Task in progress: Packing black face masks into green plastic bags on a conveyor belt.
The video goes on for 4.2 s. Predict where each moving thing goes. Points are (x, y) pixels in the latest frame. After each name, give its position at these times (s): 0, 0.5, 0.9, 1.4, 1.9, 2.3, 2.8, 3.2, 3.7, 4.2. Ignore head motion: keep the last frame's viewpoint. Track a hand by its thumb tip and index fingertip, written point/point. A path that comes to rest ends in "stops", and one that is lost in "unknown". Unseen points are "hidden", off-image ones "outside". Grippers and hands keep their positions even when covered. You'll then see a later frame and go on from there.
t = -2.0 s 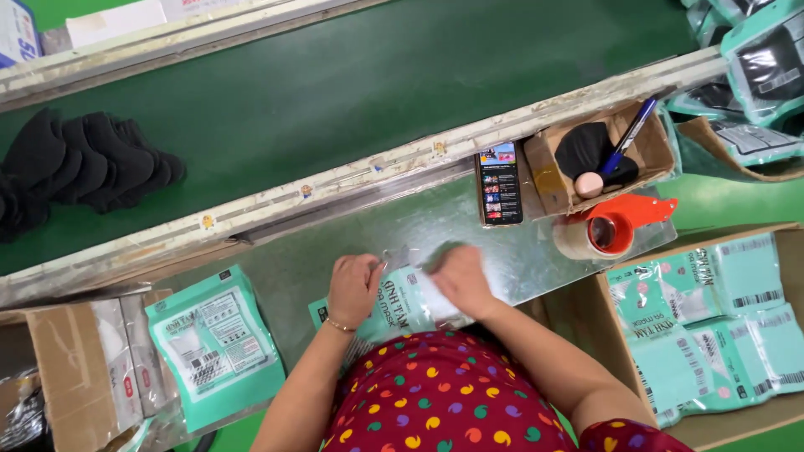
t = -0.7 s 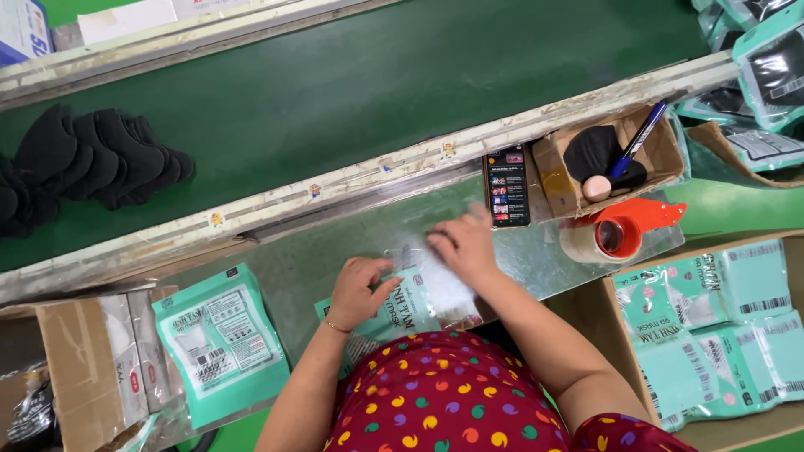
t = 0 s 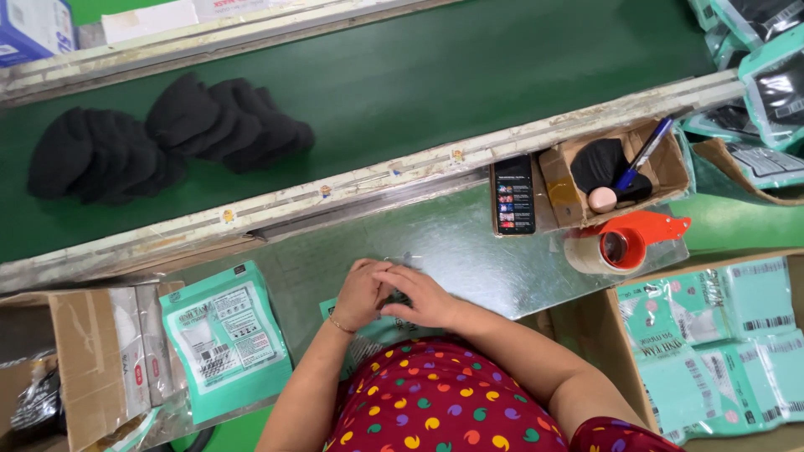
stack of black face masks: (230, 122) (230, 122) (314, 175) (371, 261) (394, 276) (396, 255) (410, 235) (387, 251) (342, 306) (354, 317)
green plastic bag: hidden hidden hidden hidden hidden (236, 319) (303, 276) (335, 298) (345, 303) (356, 314)
left hand: (392, 281)/(393, 267) (291, 153)/(208, 112) (304, 192)/(316, 175) (364, 302)/(349, 243) (274, 287)/(272, 274) (225, 266)/(216, 271) (345, 300)/(350, 294) (316, 263)/(314, 263) (335, 261)/(331, 262) (342, 288)/(335, 286)
right hand: (385, 314)/(375, 274) (386, 299)/(380, 280) (389, 270)/(405, 228) (372, 306)/(373, 241) (404, 280)/(390, 264) (402, 276)/(391, 260) (398, 261)/(396, 245) (394, 267)/(388, 260) (379, 294)/(376, 279) (377, 286)/(380, 280)

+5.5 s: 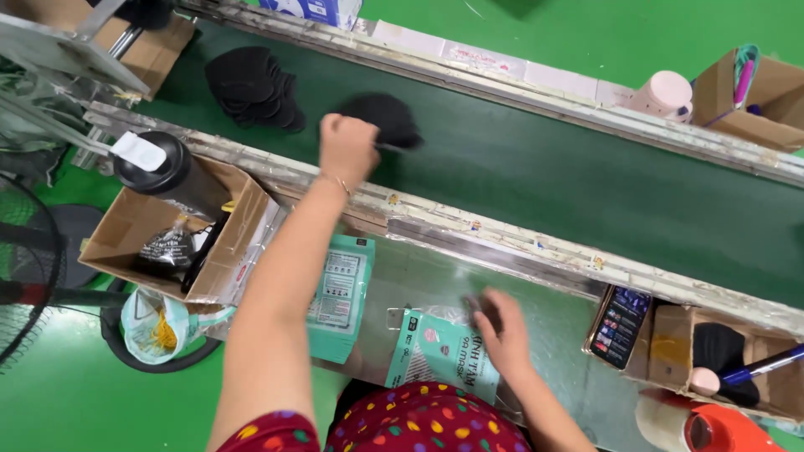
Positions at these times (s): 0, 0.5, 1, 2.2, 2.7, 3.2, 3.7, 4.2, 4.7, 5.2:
stack of black face masks: (379, 122) (473, 297) (488, 305) (487, 312) (491, 303) (466, 295) (441, 326) (451, 330) hidden hidden
stack of black face masks: (254, 88) (254, 88) (254, 88) (254, 88) (254, 88) (254, 88) (254, 88) (254, 88) (254, 88) (437, 164)
green plastic bag: (334, 296) (334, 296) (334, 296) (346, 264) (415, 279) (430, 319) (445, 324) (453, 328) hidden hidden
left hand: (371, 146)/(376, 135) (455, 342)/(461, 262) (381, 263)/(385, 251) (360, 241)/(356, 236) (438, 320)/(450, 316) (437, 269)/(435, 272) (465, 303)/(458, 295) (465, 299)/(459, 295) (387, 156)/(350, 106) (427, 205)/(447, 194)
right hand: (474, 319)/(482, 300) (459, 335)/(518, 273) (479, 323)/(478, 305) (485, 334)/(481, 315) (460, 323)/(459, 309) (470, 321)/(468, 319) (478, 321)/(486, 294) (475, 320)/(479, 317) (729, 337)/(725, 325) (502, 298)/(529, 268)

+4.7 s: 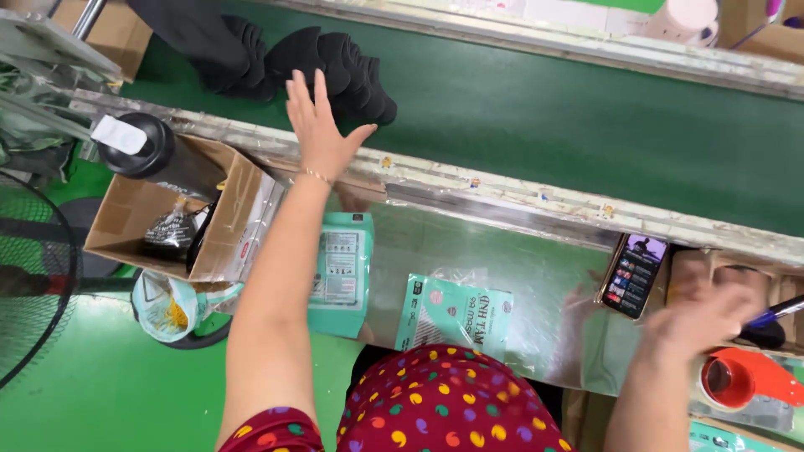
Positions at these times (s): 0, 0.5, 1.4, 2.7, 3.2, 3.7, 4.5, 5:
stack of black face masks: (339, 75) (422, 128) (480, 288) (490, 264) (457, 285) (443, 287) (452, 308) (469, 300)
green plastic bag: (334, 272) (334, 272) (334, 272) (448, 274) (455, 293) (458, 280) (469, 303) (508, 296)
left hand: (370, 124)/(323, 72) (417, 173)/(436, 159) (390, 252)/(401, 238) (435, 238)/(432, 234) (453, 254)/(450, 253) (452, 242)/(448, 238) (472, 277)/(467, 272) (469, 263)/(459, 257)
right hand: (745, 286)/(741, 273) (501, 265)/(527, 232) (495, 280)/(487, 257) (482, 285)/(481, 265) (473, 317)/(463, 305) (473, 301)/(466, 285) (476, 287)/(472, 278) (493, 292)/(506, 286)

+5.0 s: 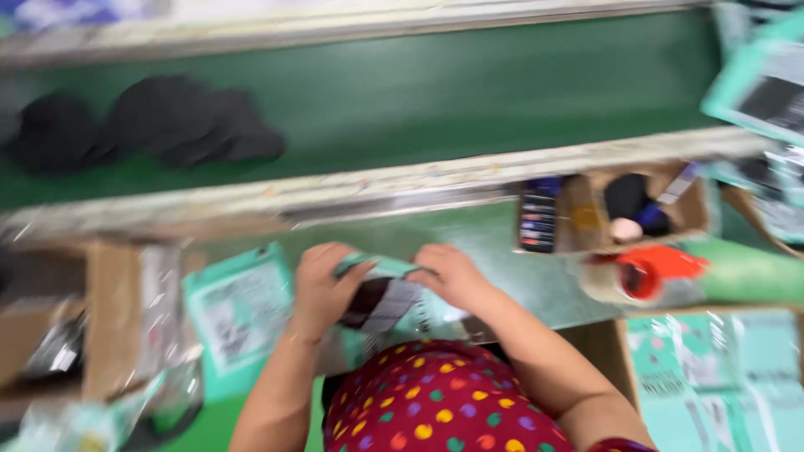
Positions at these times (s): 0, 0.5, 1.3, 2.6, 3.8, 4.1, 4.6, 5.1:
stack of black face masks: (381, 303) outside hidden hidden hidden hidden hidden hidden
stack of black face masks: (192, 121) (192, 121) (192, 121) (387, 255) (399, 268) (409, 252) (391, 259) (352, 299)
green plastic bag: (381, 300) outside hidden hidden hidden hidden hidden hidden
green plastic bag: (241, 319) (241, 319) (241, 319) (241, 319) (250, 289) (310, 284) (344, 313) (344, 297)
left hand: (371, 265)/(359, 264) (343, 257)/(340, 243) (200, 170)/(124, 133) (371, 302)/(345, 229) (313, 270)/(308, 267) (360, 299)/(369, 291) (341, 257)/(339, 258) (351, 248)/(341, 259)
right hand: (410, 281)/(420, 269) (653, 199)/(646, 190) (385, 291)/(381, 284) (391, 281)/(401, 226) (398, 291)/(394, 276) (398, 270)/(395, 251) (402, 282)/(395, 267) (395, 287)/(390, 278)

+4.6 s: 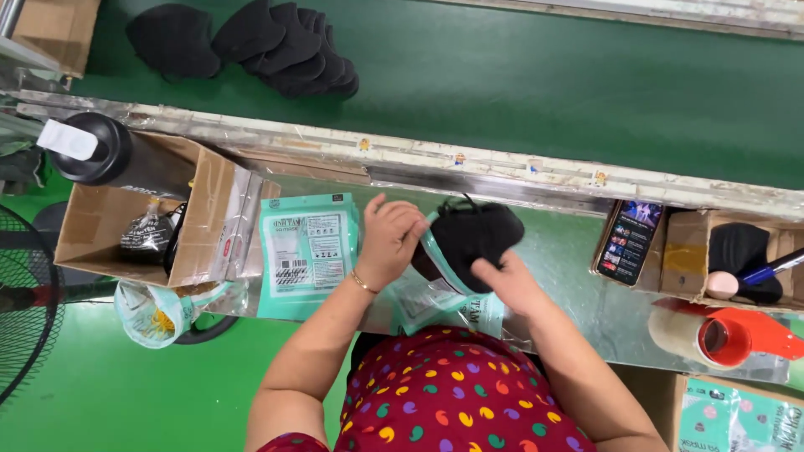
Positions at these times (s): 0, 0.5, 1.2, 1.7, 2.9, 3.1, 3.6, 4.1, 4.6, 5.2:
stack of black face masks: (470, 242) (427, 268) (464, 284) outside hidden hidden hidden hidden hidden hidden
stack of black face masks: (286, 49) (286, 49) (286, 49) (286, 49) (286, 49) (286, 49) (286, 49) (355, 88) (449, 243) (467, 251)
green plastic bag: (428, 280) (427, 264) (467, 283) outside hidden hidden hidden hidden hidden hidden
green plastic bag: (308, 255) (308, 255) (308, 255) (308, 255) (342, 253) (363, 252) (321, 233) stops
pile of green plastic bags: (308, 257) (308, 257) (308, 257) (308, 257) (341, 257) (363, 255) (319, 232) stops
left hand: (426, 224)/(423, 225) (440, 219)/(426, 227) (460, 243)/(452, 243) (447, 235)/(449, 219) (319, 255)/(289, 249) (340, 246)/(321, 236) (313, 114)/(257, 64) (354, 119)/(360, 105) (432, 289)/(425, 208) (335, 187)/(324, 175)
right hand: (470, 268)/(467, 251) (465, 271)/(463, 260) (478, 267)/(495, 264) (697, 213)/(695, 207) (455, 248)/(454, 241) (453, 249)/(452, 243) (457, 252)/(457, 245) (462, 243)/(483, 203) (440, 288)/(465, 217) (470, 269)/(470, 246)

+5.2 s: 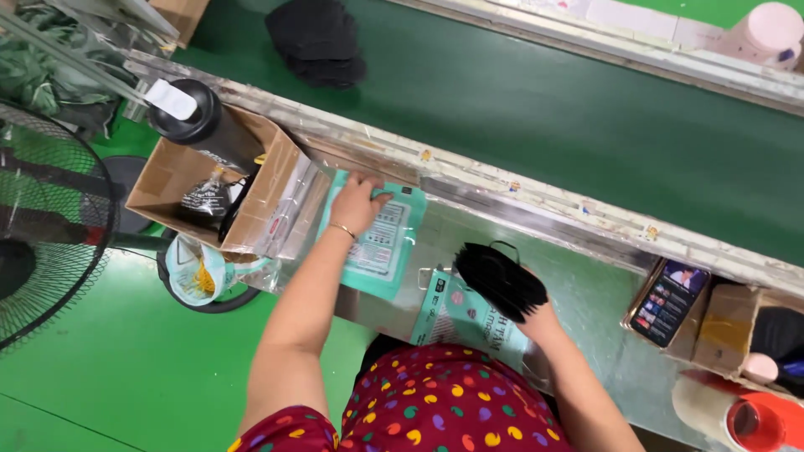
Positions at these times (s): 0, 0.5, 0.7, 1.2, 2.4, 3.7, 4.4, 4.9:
stack of black face masks: (501, 280) (517, 266) (524, 267) (501, 265) (471, 300) hidden hidden hidden
green plastic bag: (373, 234) (441, 221) (443, 232) (471, 290) (493, 300) hidden hidden hidden
left hand: (389, 194)/(380, 180) (454, 265)/(465, 258) (462, 284)/(479, 280) (478, 238)/(475, 239) (498, 264)/(499, 263) (477, 283)/(485, 279) (490, 309)/(487, 299) (489, 312)/(497, 302)
right hand: (502, 298)/(506, 276) (498, 280)/(499, 269) (504, 281)/(507, 267) (498, 300)/(501, 271) (508, 296)/(522, 293) (481, 309)/(484, 284) (473, 315)/(475, 291) (477, 319)/(478, 296)

